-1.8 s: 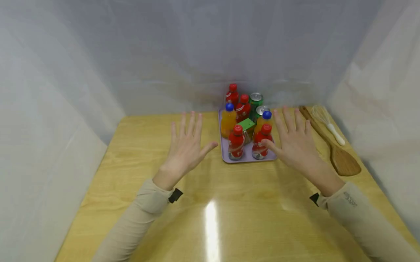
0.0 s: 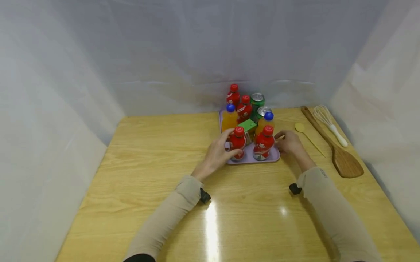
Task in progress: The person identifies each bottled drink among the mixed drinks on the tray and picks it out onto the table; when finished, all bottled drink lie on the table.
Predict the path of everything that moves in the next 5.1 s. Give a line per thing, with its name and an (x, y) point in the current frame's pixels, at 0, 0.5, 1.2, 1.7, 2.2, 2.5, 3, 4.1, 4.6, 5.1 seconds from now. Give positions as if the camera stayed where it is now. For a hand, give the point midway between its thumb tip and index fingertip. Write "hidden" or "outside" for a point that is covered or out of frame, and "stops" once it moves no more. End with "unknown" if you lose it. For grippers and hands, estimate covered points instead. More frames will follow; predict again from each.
red cola bottle: (238, 144) (234, 141) (208, 122) (184, 111) (170, 106) (162, 105) (154, 103) (162, 109) (158, 108) (158, 108)
left hand: (233, 140) (229, 135) (205, 117) (185, 106) (173, 102) (166, 101) (159, 99) (161, 105) (175, 91) (216, 106)

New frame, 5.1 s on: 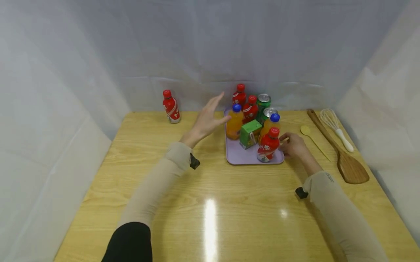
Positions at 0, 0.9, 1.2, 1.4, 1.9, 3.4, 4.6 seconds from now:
orange soda bottle with blue cap: (234, 123) (235, 123) (235, 123) (235, 124) (233, 119) (192, 102) (190, 107)
left hand: (222, 105) (230, 116) (230, 117) (230, 117) (227, 110) (186, 96) (184, 102)

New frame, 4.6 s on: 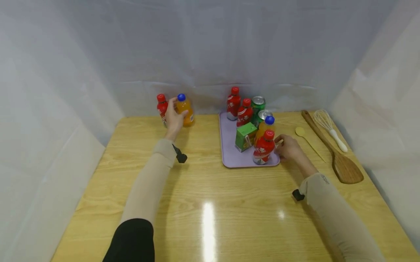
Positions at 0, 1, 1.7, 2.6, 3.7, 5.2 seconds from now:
left hand: (179, 105) (187, 96) (248, 124) (259, 143) (263, 149) (260, 137)

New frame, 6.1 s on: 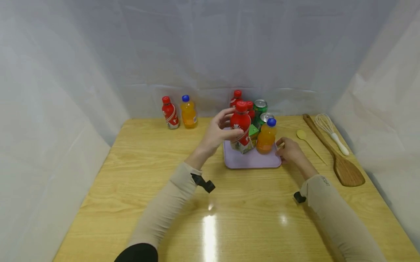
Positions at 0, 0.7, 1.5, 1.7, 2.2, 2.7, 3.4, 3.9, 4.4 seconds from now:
red cola bottle: (241, 125) (211, 117) (180, 113) (175, 115) (167, 121) (164, 124) stops
left hand: (233, 119) (205, 111) (175, 108) (171, 110) (163, 116) (160, 119) (156, 118) (182, 100) (239, 113)

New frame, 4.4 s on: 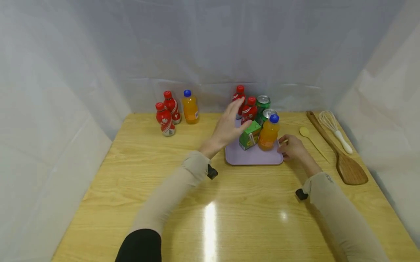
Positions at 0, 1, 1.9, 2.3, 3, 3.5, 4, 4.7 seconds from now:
orange soda bottle with blue cap: (269, 134) (269, 133) (276, 135) (277, 135) (272, 127) (254, 113) (228, 109) (198, 113)
left hand: (241, 110) (264, 125) (272, 130) (274, 129) (266, 117) (247, 103) (221, 100) (193, 106)

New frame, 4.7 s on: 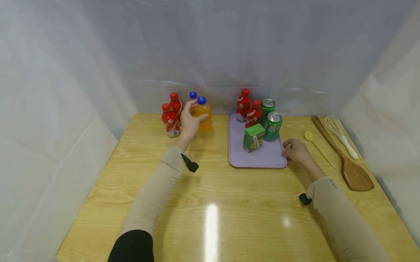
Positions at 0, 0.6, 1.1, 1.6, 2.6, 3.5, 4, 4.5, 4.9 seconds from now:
orange soda bottle with blue cap: (203, 115) (194, 118) stops
left hand: (199, 108) (189, 111) (187, 112) (186, 112) (235, 101) (248, 113) (248, 114) (245, 112) (242, 106)

